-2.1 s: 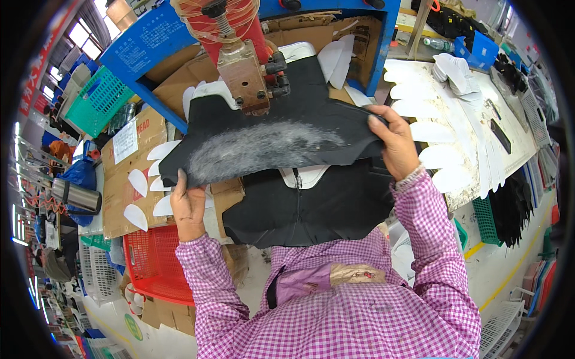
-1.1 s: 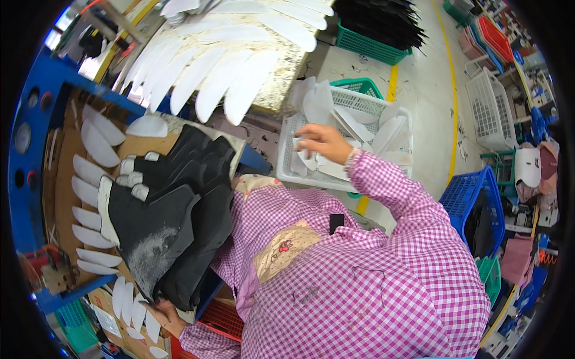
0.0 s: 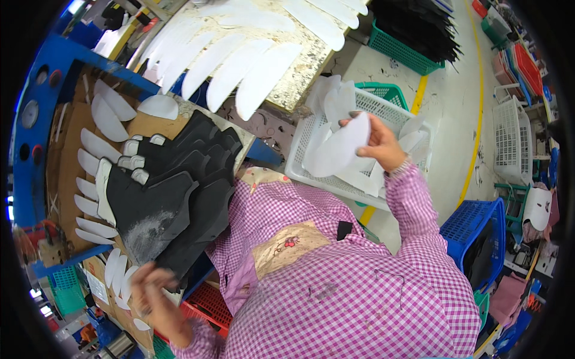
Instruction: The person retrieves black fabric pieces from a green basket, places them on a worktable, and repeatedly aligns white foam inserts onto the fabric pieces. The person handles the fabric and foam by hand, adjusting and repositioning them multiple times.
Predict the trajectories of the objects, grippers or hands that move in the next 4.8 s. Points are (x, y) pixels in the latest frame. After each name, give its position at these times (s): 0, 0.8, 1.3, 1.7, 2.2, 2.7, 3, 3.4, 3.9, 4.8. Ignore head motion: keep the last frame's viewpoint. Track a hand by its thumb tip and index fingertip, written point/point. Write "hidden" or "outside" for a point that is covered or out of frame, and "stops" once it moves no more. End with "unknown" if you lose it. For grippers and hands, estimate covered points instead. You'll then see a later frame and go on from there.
black fabric shoe upper with white collar: (146, 215) (146, 215) (146, 215) (146, 215) (146, 215) (146, 215) (134, 223) (145, 225) (142, 232) (141, 234)
white half-moon foam insert: (340, 146) (133, 282) (137, 257) (143, 255) (145, 179) (151, 174) (152, 169) (139, 181) (140, 276) (143, 274)
left hand: (149, 281)/(147, 263) (126, 326)/(99, 275) (163, 269)/(116, 257) (161, 278)/(102, 268) (163, 268)/(161, 258) (160, 262)/(155, 259) (154, 248)/(145, 248) (148, 261)/(132, 259) (172, 263)/(153, 256) (171, 261)/(152, 254)
right hand: (356, 154)/(352, 116) (158, 242)/(145, 196) (141, 253)/(129, 230) (143, 223)/(146, 217) (160, 161)/(163, 166) (169, 157)/(171, 163) (173, 152)/(172, 157) (150, 168)/(148, 169) (155, 270)/(146, 271) (168, 276)/(154, 275)

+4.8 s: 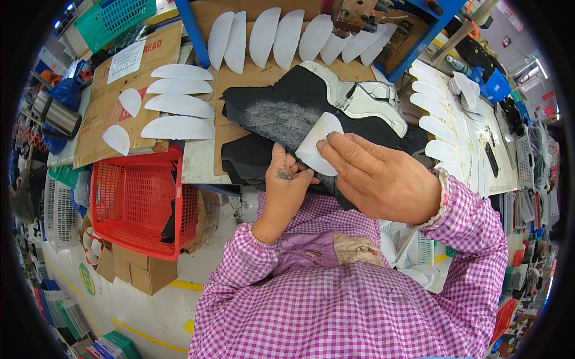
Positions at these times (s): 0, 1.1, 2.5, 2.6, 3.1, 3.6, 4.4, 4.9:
black fabric shoe upper with white collar: (292, 112) (295, 79) (345, 126) (360, 133) (426, 144) (435, 143) (538, 203) (511, 200)
white half-moon foam insert: (316, 145) (299, 137) (312, 150) (322, 148) (368, 150) (391, 156) (486, 175) hidden
left hand: (312, 168)/(295, 137) (293, 126)/(287, 111) (304, 158)/(296, 146) (322, 161)/(311, 147) (329, 163)/(326, 149) (371, 162)/(363, 142) (454, 184)/(475, 171) (450, 192)/(448, 180)
right hand: (355, 185)/(350, 168) (367, 199)/(329, 130) (317, 168)/(318, 148) (333, 164)/(334, 146) (384, 158)/(378, 151) (405, 158)/(410, 150) (459, 212)/(519, 163) (425, 206)/(475, 173)

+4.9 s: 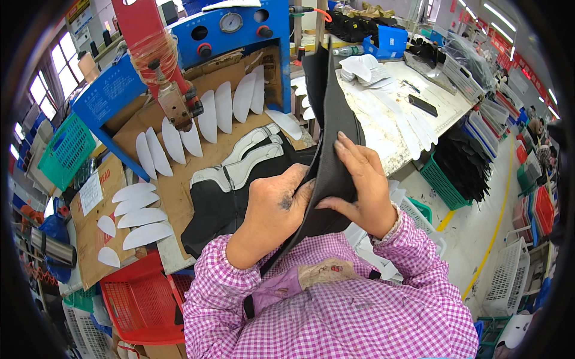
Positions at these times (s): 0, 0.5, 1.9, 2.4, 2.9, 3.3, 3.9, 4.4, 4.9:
black fabric shoe upper with white collar: (331, 153) (317, 177) (183, 298) (174, 335) (153, 333) (176, 306) (171, 303) stops
black fabric shoe upper with white collar: (229, 199) (229, 199) (229, 199) (229, 199) (229, 199) (229, 199) (245, 215) (226, 191) (187, 167)
left hand: (317, 182)/(314, 173) (299, 191)/(300, 193) (177, 329)/(142, 289) (157, 343)/(153, 338) (146, 305)/(143, 302) (166, 299)/(162, 294) (225, 276)/(234, 255) (178, 224)/(182, 207) (134, 207)/(141, 192)
right hand: (326, 203)/(340, 147) (318, 234)/(327, 154) (218, 353)/(207, 350) (217, 349)/(204, 357) (255, 285)/(237, 281) (254, 208)/(236, 192) (251, 188)/(251, 158) (286, 146)/(282, 135) (248, 120)/(248, 126)

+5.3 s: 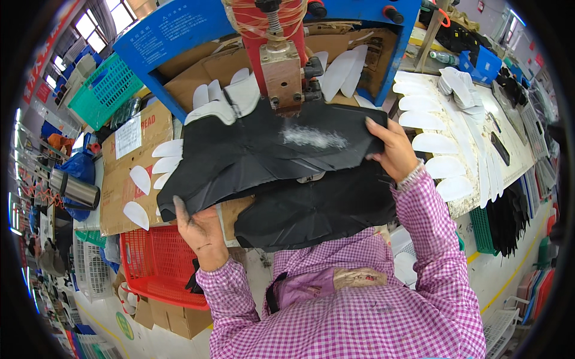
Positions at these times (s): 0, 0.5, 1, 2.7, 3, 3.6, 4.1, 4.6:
black fabric shoe upper with white collar: (265, 148) (353, 128) (350, 120) (317, 140) (325, 181) (317, 172) stops
left hand: (176, 195)/(180, 176) (251, 143)/(256, 135) (248, 140)/(241, 129) (214, 168)/(211, 153) (225, 172)/(233, 167) (153, 216)/(151, 207) (149, 216)/(143, 205) (156, 191)/(151, 177)
right hand: (370, 118)/(365, 121) (444, 151)/(438, 148) (441, 129)/(436, 124) (422, 144)/(417, 137) (405, 228)/(403, 212) (426, 255)/(429, 254) (432, 247)/(435, 246) (447, 269)/(450, 270)

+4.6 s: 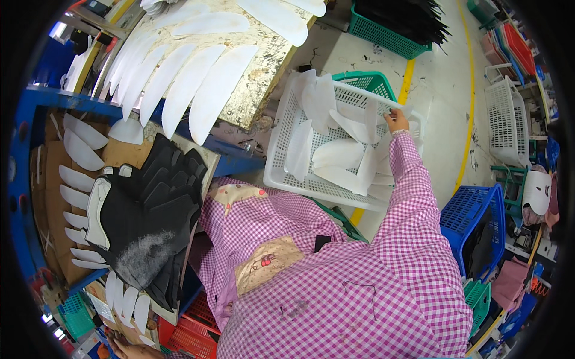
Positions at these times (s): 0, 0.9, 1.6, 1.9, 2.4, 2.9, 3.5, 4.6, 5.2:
black fabric shoe upper with white collar: (137, 233) (137, 233) (137, 233) (137, 233) (137, 233) (137, 233) (140, 237) (124, 237) (119, 237)
white half-moon foam insert: (404, 113) (390, 96) (164, 348) (141, 350) (112, 320) (93, 252) (113, 205) (107, 319) (104, 319)
left hand: (117, 338)/(112, 334) (110, 321)/(102, 312) outside outside/(124, 347) (143, 303)/(107, 298) (134, 318)/(125, 309) (151, 277)/(137, 268) (146, 277)/(125, 268) (142, 276)/(121, 266)
right hand: (383, 115)/(389, 111) (419, 94)/(419, 89) (126, 252)/(131, 248) (119, 261)/(125, 259) (120, 293)/(114, 279) (107, 212)/(106, 214) (141, 174)/(138, 178) (132, 289)/(116, 299) (125, 288)/(109, 297)

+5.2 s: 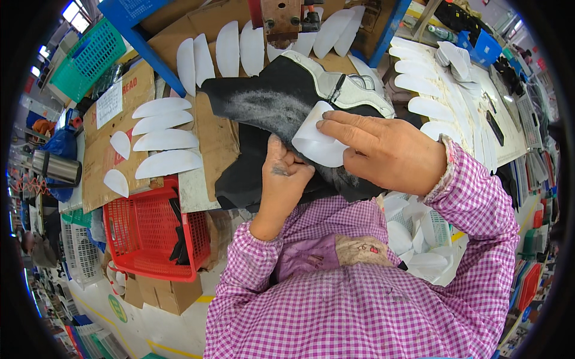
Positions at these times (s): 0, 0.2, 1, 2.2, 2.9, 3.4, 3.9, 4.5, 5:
black fabric shoe upper with white collar: (289, 106) (287, 109) (287, 93) (282, 125) (275, 148) (229, 191) (211, 182) (206, 166) (177, 260)
white half-moon foam insert: (314, 136) (314, 139) hidden (303, 156) (266, 182) hidden hidden hidden hidden
left hand: (310, 160)/(293, 126) (307, 151)/(303, 125) (309, 132)/(300, 112) (281, 164)/(271, 151) (276, 182)/(261, 170) (258, 197)/(243, 184) (243, 193)/(222, 178) (240, 191)/(231, 178) (102, 244)/(127, 210)
right hand: (354, 159)/(326, 134) (351, 156)/(329, 135) (315, 146)/(275, 127) (369, 146)/(353, 134) (292, 191)/(297, 164) (283, 200)/(277, 188) (266, 190)/(245, 171) (266, 161)/(237, 147) (240, 271)/(217, 287)

